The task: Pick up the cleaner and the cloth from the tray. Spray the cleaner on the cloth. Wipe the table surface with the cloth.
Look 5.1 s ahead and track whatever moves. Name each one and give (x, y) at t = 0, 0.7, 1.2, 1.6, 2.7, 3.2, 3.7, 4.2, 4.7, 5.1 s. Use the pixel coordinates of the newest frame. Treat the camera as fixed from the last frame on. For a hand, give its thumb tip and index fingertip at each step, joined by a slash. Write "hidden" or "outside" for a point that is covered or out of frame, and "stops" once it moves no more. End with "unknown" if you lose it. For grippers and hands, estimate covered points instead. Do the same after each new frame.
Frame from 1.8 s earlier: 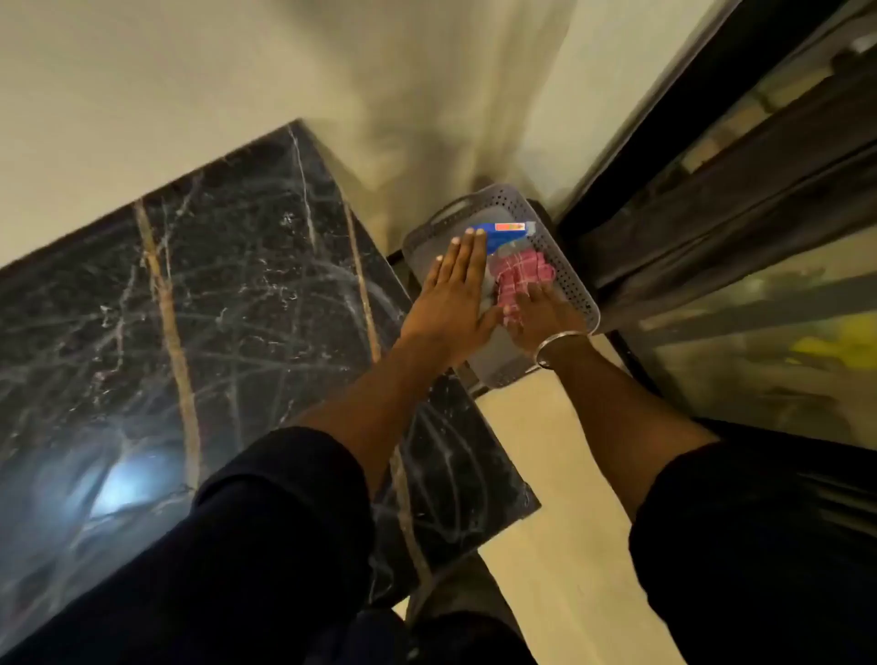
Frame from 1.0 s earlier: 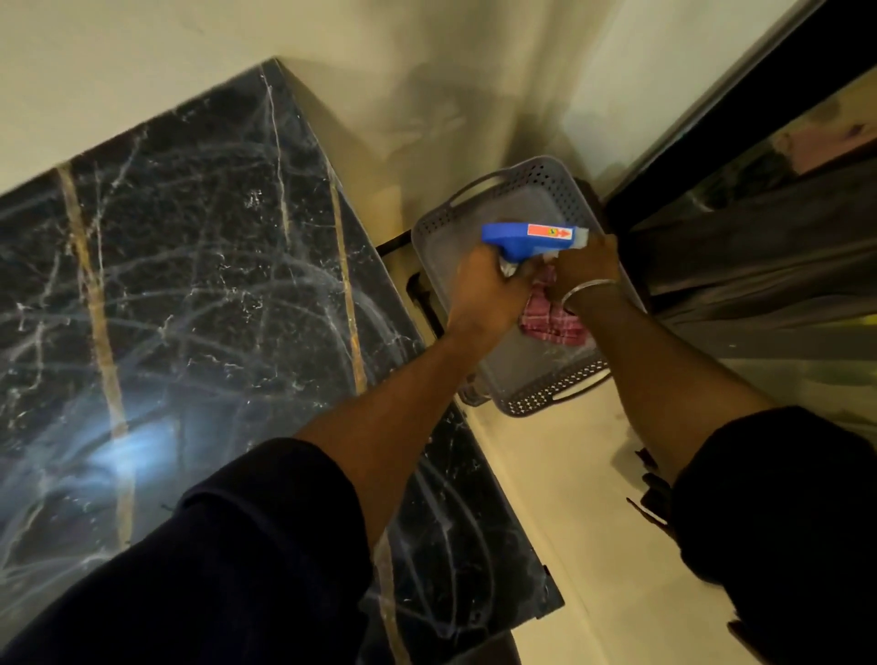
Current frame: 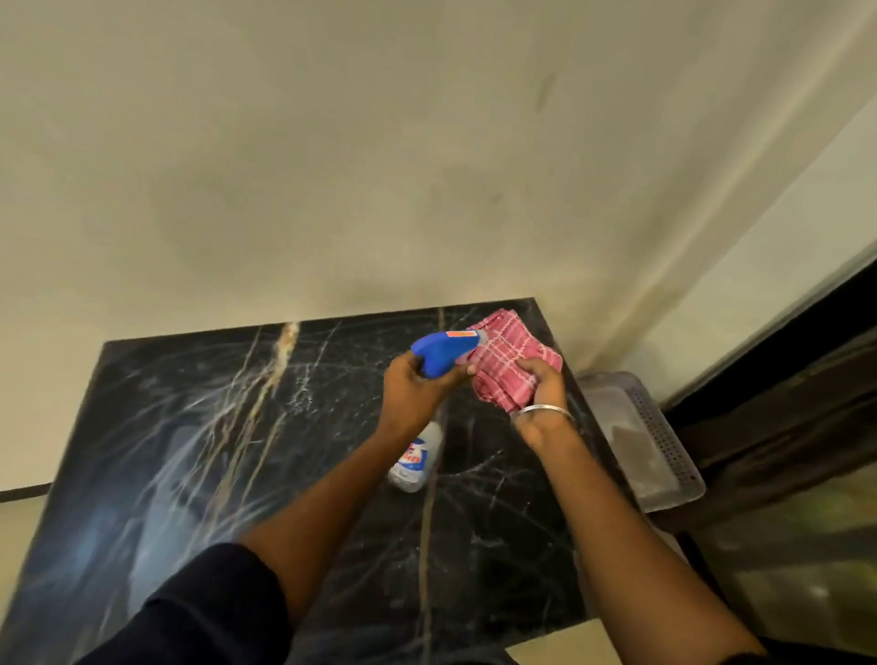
clear Colin spray bottle with blue trigger head: (437, 355) (225, 460) (227, 458) (200, 443) (38, 412) outside outside outside outside (8, 416)
pink checked cloth: (510, 358) (323, 446) (325, 444) (300, 431) (151, 353) (117, 353) (165, 341) (95, 344) (196, 329) (119, 354)
left hand: (470, 373)/(455, 363) (272, 464)/(251, 452) (261, 462)/(247, 456) (238, 445)/(223, 441) (86, 394)/(84, 404) (30, 396)/(30, 404) (26, 382)/(61, 400) (27, 378)/(51, 385) (31, 380)/(56, 404) (62, 401)/(53, 435)
right hand: (516, 362)/(509, 354) (369, 442)/(361, 415) (366, 448)/(353, 416) (348, 435)/(334, 408) (168, 371)/(194, 340) (138, 399)/(146, 352) (189, 379)/(197, 345) (109, 392)/(114, 351) (218, 362)/(233, 331) (145, 392)/(139, 361)

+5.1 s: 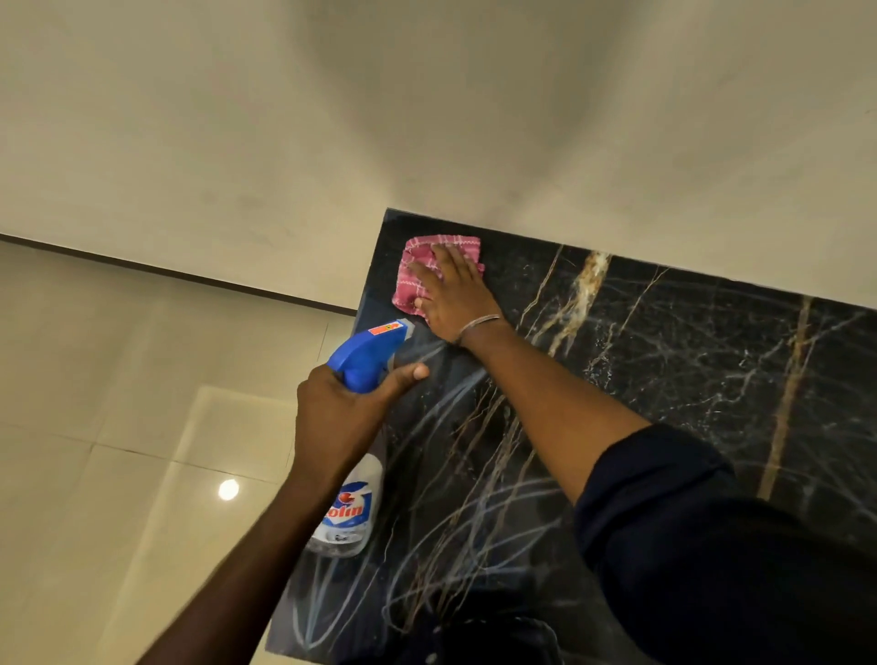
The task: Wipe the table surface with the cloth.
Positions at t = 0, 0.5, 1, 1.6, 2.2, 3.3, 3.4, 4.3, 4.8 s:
clear Colin spray bottle with blue trigger head: (362, 361) (331, 366) (338, 382) (321, 401) (415, 382) (326, 401) (329, 398) (316, 435) (298, 464)
pink checked cloth: (434, 270) (459, 278) (495, 326) (393, 315) (442, 319) (408, 341) (445, 349) (442, 384) (372, 368)
left hand: (420, 360)/(382, 377) (373, 363)/(348, 394) (372, 383)/(354, 406) (364, 397)/(335, 418) (478, 415)/(425, 386) (349, 404)/(334, 420) (349, 403)/(334, 416) (337, 440)/(322, 453) (321, 468)/(306, 481)
right hand: (418, 299)/(414, 256) (439, 310)/(441, 259) (471, 351)/(479, 308) (370, 354)/(371, 300) (409, 347)/(428, 297) (395, 379)/(382, 329) (431, 386)/(419, 338) (445, 420)/(416, 376) (371, 405)/(340, 360)

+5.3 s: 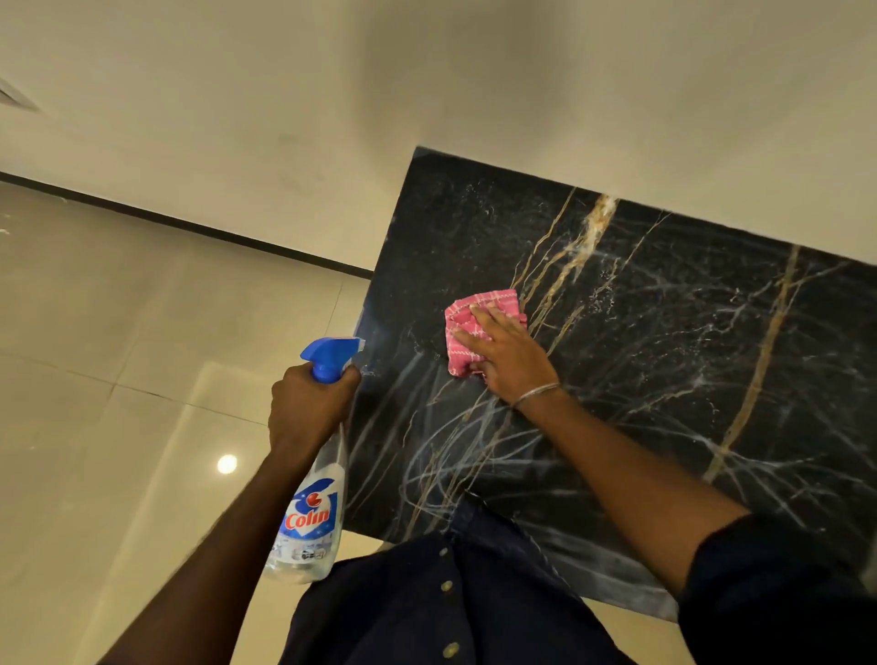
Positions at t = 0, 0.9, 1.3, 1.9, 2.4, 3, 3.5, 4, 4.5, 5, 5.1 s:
clear Colin spray bottle with blue trigger head: (329, 359) (326, 373) (317, 400) (344, 412) (312, 428) (296, 423) (306, 416) (311, 431) (320, 451) (303, 486) (304, 485)
pink checked cloth: (481, 328) (457, 353) (369, 331) (429, 368) (376, 346) (412, 377) (406, 395) (355, 380) (443, 424) (357, 418) (386, 430)
left hand: (349, 365)/(334, 378) (349, 378)/(334, 393) (339, 404)/(328, 421) (365, 416)/(355, 431) (336, 429)/(328, 446) (319, 422)/(311, 442) (329, 417)/(320, 433) (334, 432)/(325, 451) (340, 451)/(331, 469) (323, 483)/(317, 503) (327, 483)/(321, 503)
right hand: (484, 360)/(455, 326) (476, 385)/(432, 357) (383, 359)/(337, 331) (450, 396)/(403, 373) (387, 379)/(342, 349) (426, 412)/(382, 386) (425, 430)/(377, 405) (374, 415)/(331, 398) (474, 451)/(419, 437) (383, 445)/(327, 433) (411, 465)/(360, 448)

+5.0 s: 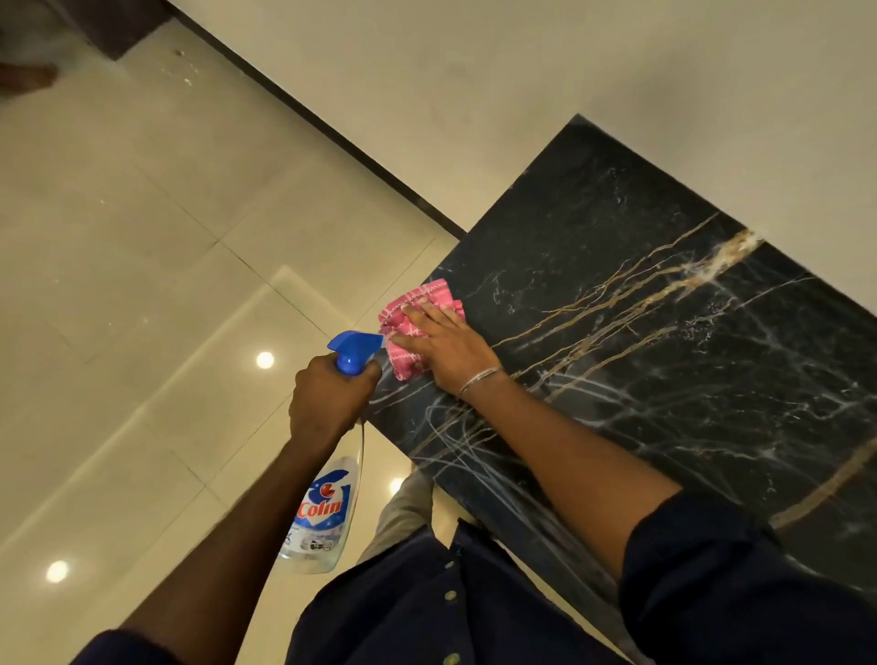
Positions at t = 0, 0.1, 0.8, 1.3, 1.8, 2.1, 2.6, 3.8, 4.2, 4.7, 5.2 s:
clear Colin spray bottle with blue trigger head: (354, 352) (355, 352) (313, 367) (323, 370) (317, 386) (364, 378) (440, 327) (482, 282) (501, 279) (507, 260) (505, 248)
pink checked cloth: (418, 325) (439, 347) (381, 340) (451, 417) (377, 378) (467, 443) (448, 390) (594, 448) (520, 327) (606, 404) (539, 300)
left hand: (372, 357)/(358, 374) (375, 359)/(361, 375) (333, 374)/(324, 390) (341, 375)/(333, 392) (339, 388)/(330, 409) (383, 384)/(372, 399) (459, 340)/(443, 350) (498, 299)/(484, 303) (520, 298)/(498, 304) (521, 278)/(503, 277) (524, 266)/(502, 270)
right hand: (430, 360)/(388, 324) (447, 389)/(410, 350) (393, 372)/(347, 344) (472, 459)/(426, 432) (389, 421)/(345, 392) (477, 500)/(443, 457) (436, 446)/(419, 403) (601, 486)/(568, 438) (513, 359)/(486, 322) (610, 441)/(584, 387) (536, 333)/(515, 291)

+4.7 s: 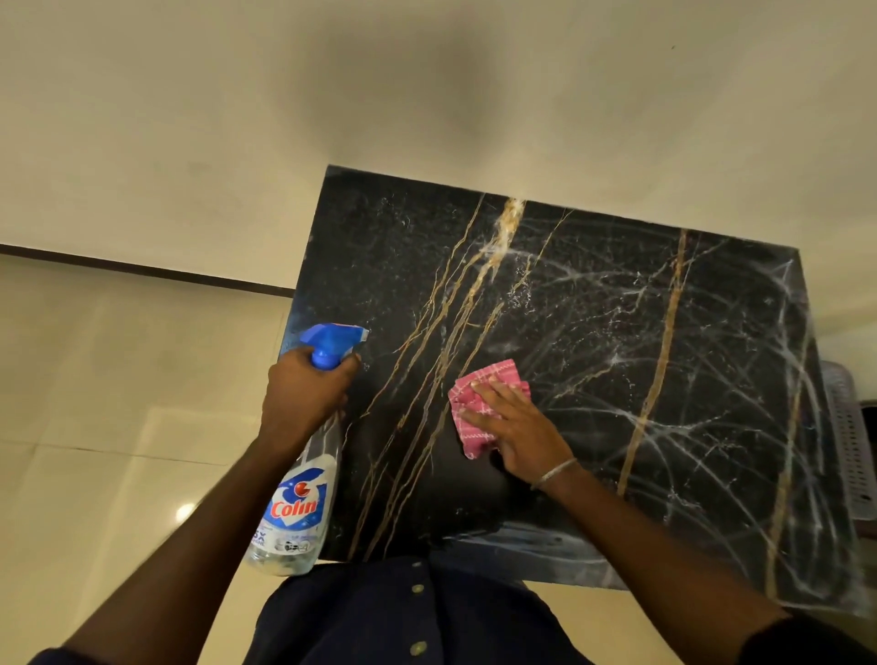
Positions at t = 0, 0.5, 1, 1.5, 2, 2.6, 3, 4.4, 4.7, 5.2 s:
clear Colin spray bottle with blue trigger head: (329, 346) (320, 337) (339, 323) (362, 330) (410, 323) (364, 291) (376, 251) (389, 264) (386, 268) (366, 279)
pink checked cloth: (486, 404) (385, 350) (487, 337) (477, 349) (497, 343) (455, 267) (502, 257) (442, 226) (534, 234) (419, 253)
left hand: (349, 354)/(335, 360) (345, 343)/(329, 356) (360, 331)/(345, 337) (382, 352)/(371, 358) (430, 343)/(410, 337) (385, 297)/(369, 306) (395, 262)/(386, 270) (409, 273)/(399, 283) (408, 277)/(392, 288) (389, 286)/(374, 293)
right hand: (507, 433)/(463, 401) (400, 379)/(360, 355) (487, 364)/(464, 324) (501, 346)/(469, 339) (519, 337)/(493, 326) (424, 286)/(444, 248) (478, 280)/(489, 248) (419, 251)/(421, 219) (513, 260)/(516, 231) (399, 284)/(406, 248)

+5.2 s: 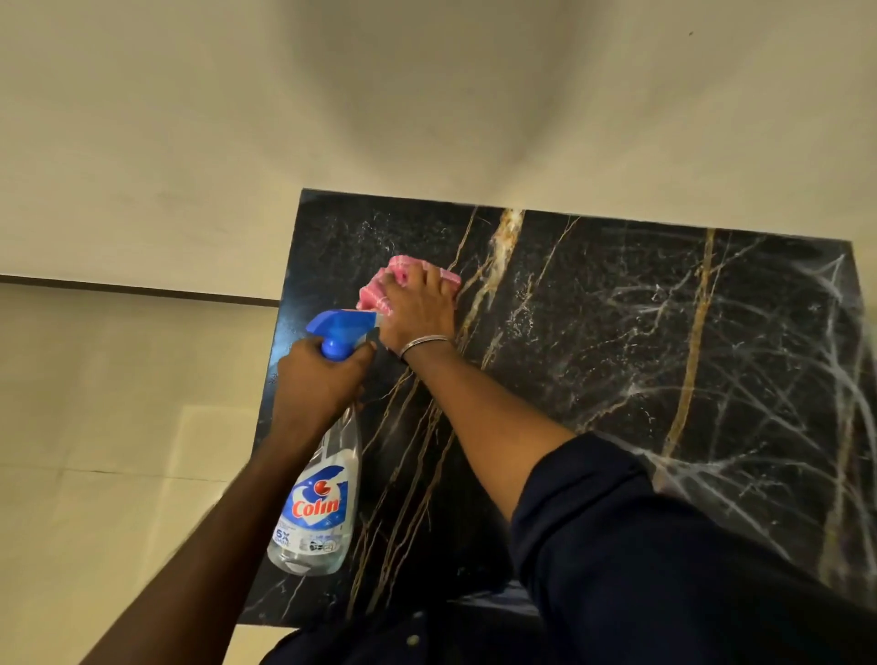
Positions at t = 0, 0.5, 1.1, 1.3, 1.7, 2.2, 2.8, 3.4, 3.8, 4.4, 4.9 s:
clear Colin spray bottle with blue trigger head: (338, 333) (366, 326) (376, 347) (376, 353) (370, 357) (377, 374) (382, 397) (390, 430) (397, 439) (400, 438) (383, 443)
pink checked cloth: (406, 282) (552, 279) (548, 316) (563, 318) (442, 348) (544, 345) (576, 371) (529, 385) (517, 405) (575, 442) (474, 468)
left hand: (364, 339)/(349, 346) (390, 339)/(377, 349) (397, 360)/(385, 370) (399, 369)/(387, 378) (394, 375)/(378, 380) (397, 393)/(385, 402) (408, 417)/(395, 423) (411, 446)/(399, 462) (419, 458)/(402, 458) (421, 459)/(406, 463) (405, 463)/(391, 467)
right hand: (385, 318)/(391, 278) (536, 310)/(554, 277) (545, 349)/(555, 310) (541, 341)/(569, 316) (441, 380)/(449, 338) (519, 373)/(551, 338) (558, 390)/(588, 358) (514, 415)/(538, 377) (499, 427)/(534, 391) (563, 449)/(596, 425) (462, 508)/(476, 450)

